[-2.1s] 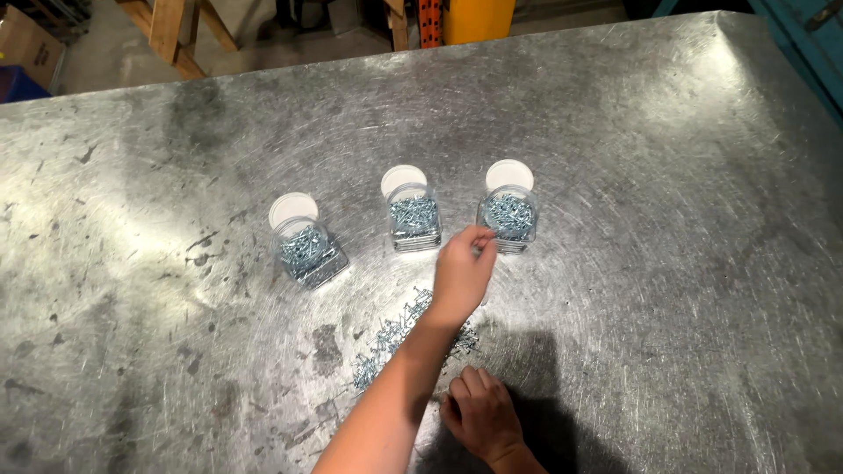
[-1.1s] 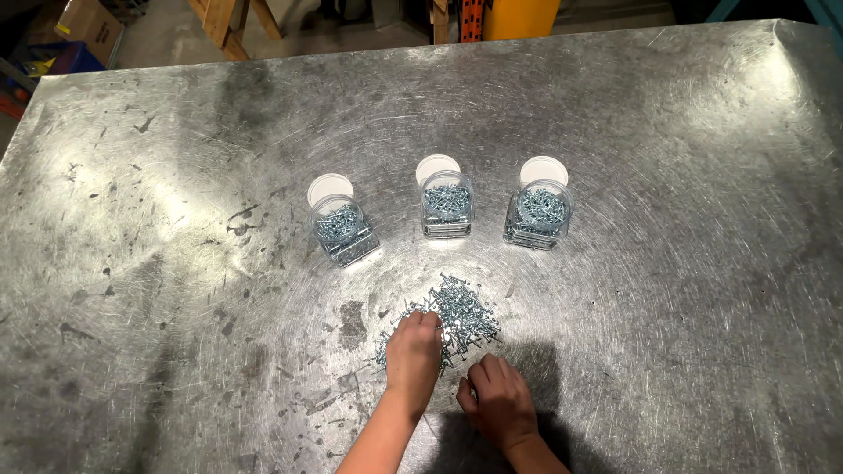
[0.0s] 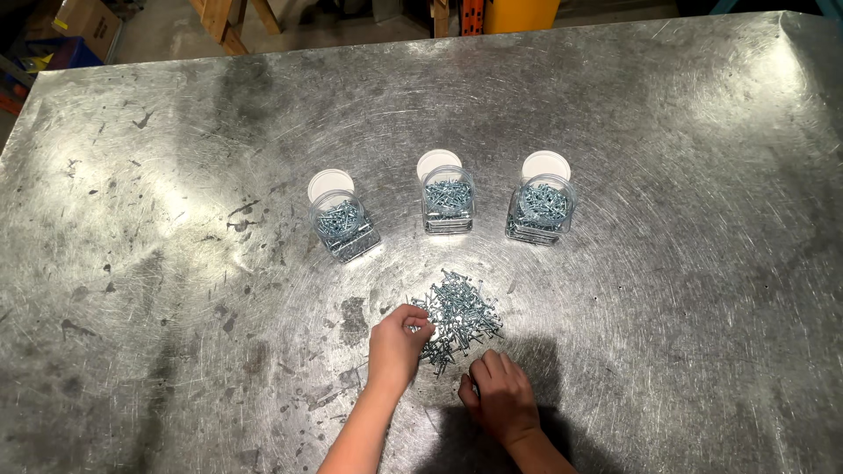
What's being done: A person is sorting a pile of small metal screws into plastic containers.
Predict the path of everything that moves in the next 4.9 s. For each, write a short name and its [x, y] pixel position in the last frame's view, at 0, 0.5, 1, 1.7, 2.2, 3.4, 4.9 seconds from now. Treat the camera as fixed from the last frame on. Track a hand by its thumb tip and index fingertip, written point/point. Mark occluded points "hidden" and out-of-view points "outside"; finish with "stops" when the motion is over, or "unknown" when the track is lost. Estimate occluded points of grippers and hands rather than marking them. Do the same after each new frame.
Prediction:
small silver screw: [418, 328] [473, 275] [527, 206] hidden hidden hidden hidden
small silver screw: hidden hidden hidden [474, 257] [489, 248] hidden hidden
left hand: [432, 326]/[430, 320] [485, 280]/[479, 273] [547, 212]/[539, 209] [493, 258]/[489, 252] [502, 247]/[502, 244] [450, 310]/[449, 314] [399, 362]/[390, 361]

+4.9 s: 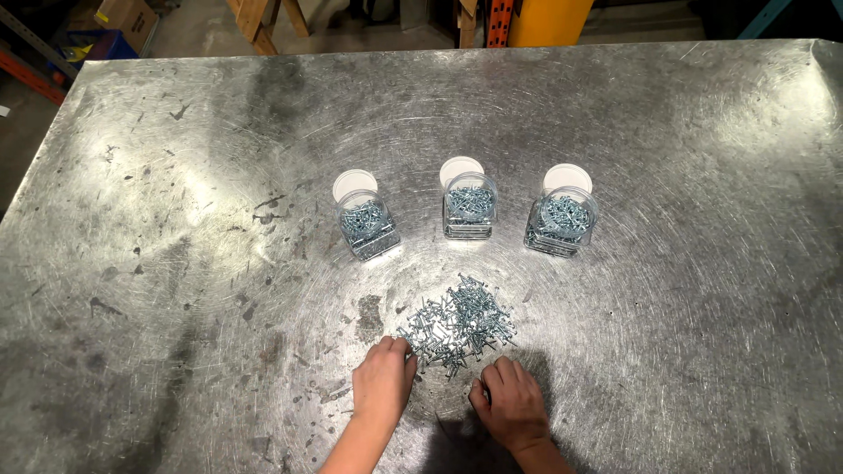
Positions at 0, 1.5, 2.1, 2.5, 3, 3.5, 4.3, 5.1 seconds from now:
small silver screw: hidden hidden hidden hidden hidden [449, 348] [496, 331] hidden
left hand: [415, 360]/[406, 358] [475, 216]/[475, 221] [433, 325]/[433, 325] [437, 354]/[437, 359] [426, 358]/[436, 350] [447, 354]/[442, 355] [449, 363]/[448, 350] [448, 378]/[441, 367]
right hand: [479, 380]/[488, 386] [480, 378]/[490, 385] [481, 380]/[489, 383] [481, 379]/[489, 387] [469, 371]/[474, 362] [454, 358]/[451, 346] [497, 330]/[492, 335] [515, 337]/[515, 327]

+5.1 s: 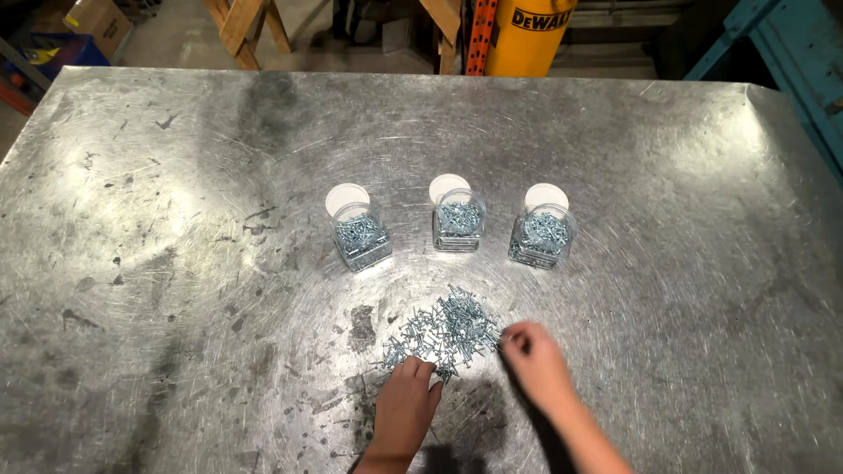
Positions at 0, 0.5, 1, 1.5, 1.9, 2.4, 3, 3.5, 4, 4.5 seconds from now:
small silver screw: hidden [486, 348] [487, 250] hidden hidden hidden hidden hidden hidden hidden
small silver screw: hidden hidden hidden hidden [459, 367] [463, 342] hidden hidden hidden hidden
small silver screw: hidden hidden hidden hidden hidden hidden hidden hidden [482, 341] [467, 368]
left hand: [439, 386]/[432, 375] [439, 382]/[435, 379] [452, 386]/[439, 388] [430, 400]/[440, 383] [455, 373]/[454, 370] [446, 368]/[447, 356] [439, 390]/[435, 383] [432, 388]/[434, 386] [459, 373]/[461, 376] [465, 369]/[469, 373]
right hand: [504, 343]/[503, 335] [484, 352]/[486, 354] [485, 249]/[498, 261] [505, 321]/[501, 320] [468, 376]/[460, 369] [461, 344]/[456, 348] [495, 291]/[500, 297] [492, 348]/[501, 344] [484, 342]/[477, 348] [469, 375]/[468, 370]

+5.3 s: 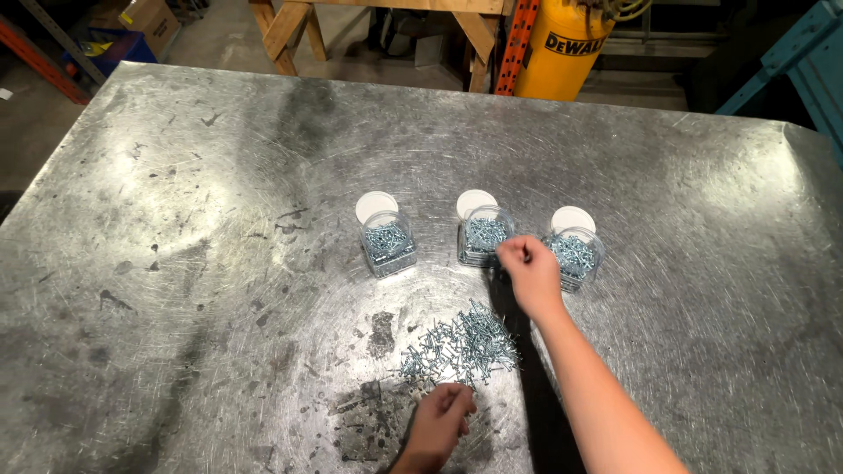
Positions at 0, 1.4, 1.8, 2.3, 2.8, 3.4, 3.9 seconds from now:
small silver screw: hidden hidden [477, 386] [468, 384] [508, 248] hidden hidden
left hand: [468, 393]/[474, 399] [460, 398]/[455, 412] [474, 390]/[475, 390] [463, 382]/[465, 383] [451, 390]/[453, 390] [453, 404]/[451, 413] [460, 399]/[463, 408]
right hand: [500, 248]/[500, 252] [506, 366]/[512, 370] [478, 396]/[476, 394] [469, 386]/[472, 400] [503, 251]/[509, 242] [504, 377]/[510, 369] [495, 381]/[494, 378]

